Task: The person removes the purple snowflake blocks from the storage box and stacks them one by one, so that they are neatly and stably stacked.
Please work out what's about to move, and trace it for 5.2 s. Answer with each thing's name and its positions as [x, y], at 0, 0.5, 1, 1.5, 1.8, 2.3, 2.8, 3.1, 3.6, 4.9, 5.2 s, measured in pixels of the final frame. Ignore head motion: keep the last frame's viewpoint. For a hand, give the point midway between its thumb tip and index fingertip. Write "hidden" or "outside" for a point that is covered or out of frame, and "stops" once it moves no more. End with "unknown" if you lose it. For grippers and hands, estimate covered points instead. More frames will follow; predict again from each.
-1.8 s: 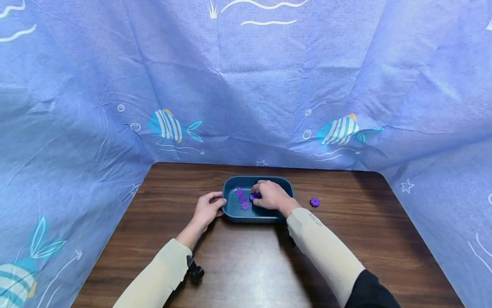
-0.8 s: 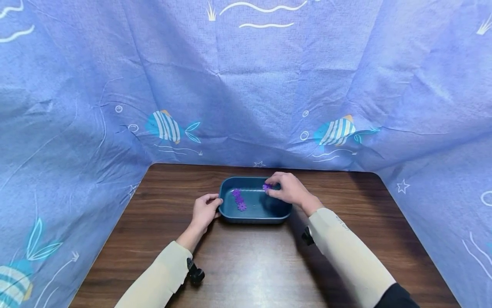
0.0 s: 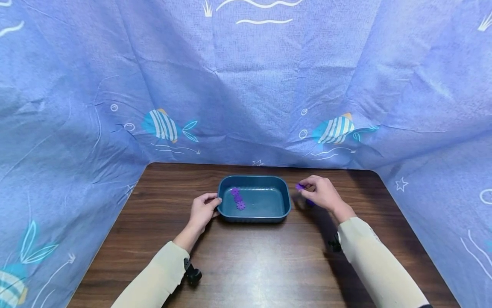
purple snowflake block: [300, 187] [310, 194] [311, 199] stops
right hand: [302, 189] [312, 196] [314, 199] [315, 202] [315, 202] [315, 202] [314, 201] [314, 195] [296, 185] [243, 204] [242, 206]

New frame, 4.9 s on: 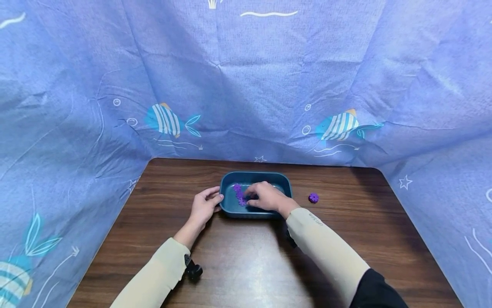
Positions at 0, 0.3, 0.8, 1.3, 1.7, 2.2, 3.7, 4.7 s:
purple snowflake block: [243, 202] [243, 202] [243, 202] [243, 203] [243, 202] [244, 203] [266, 187] [305, 188]
right hand: [245, 200] [244, 202] [243, 205] [243, 205] [242, 205] [243, 203] [265, 190] [307, 189]

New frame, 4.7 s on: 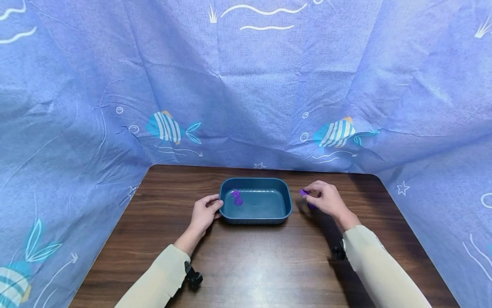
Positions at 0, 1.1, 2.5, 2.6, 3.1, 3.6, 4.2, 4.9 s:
purple snowflake block: [304, 193] [312, 202] stops
right hand: [306, 195] [316, 204] [316, 205] [316, 205] [315, 205] [313, 190] [276, 182] [246, 196]

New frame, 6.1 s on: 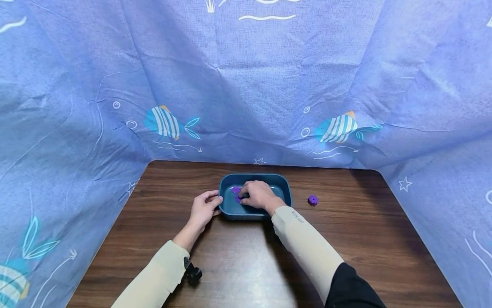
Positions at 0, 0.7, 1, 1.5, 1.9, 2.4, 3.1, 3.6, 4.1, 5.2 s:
purple snowflake block: [239, 198] [239, 198] [240, 199] [239, 196] [241, 193] [260, 184] [291, 185] [307, 189] [313, 196] [313, 200]
right hand: [238, 201] [238, 202] [238, 201] [238, 198] [242, 195] [260, 187] [293, 187] [310, 191] [315, 198] [315, 202]

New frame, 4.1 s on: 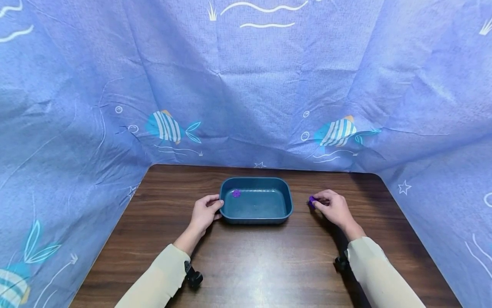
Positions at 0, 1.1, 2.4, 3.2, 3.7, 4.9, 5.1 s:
right hand: [315, 201] [316, 205] [293, 186] [247, 191] [236, 197] stops

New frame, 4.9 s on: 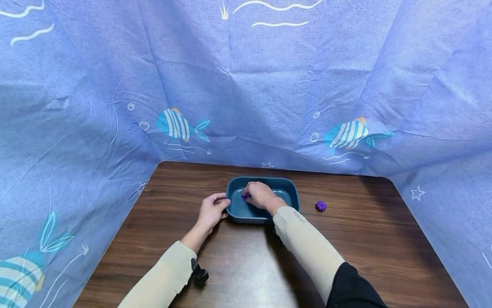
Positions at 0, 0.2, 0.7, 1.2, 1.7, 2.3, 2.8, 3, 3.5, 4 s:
purple snowflake block: [244, 196] [245, 197] [247, 198] [254, 193] [269, 187] [298, 190] [316, 194] [320, 198] [321, 203] hidden
right hand: [243, 199] [242, 199] [245, 198] [253, 195] [269, 189] [299, 191] [318, 196] [321, 199] [324, 205] unknown

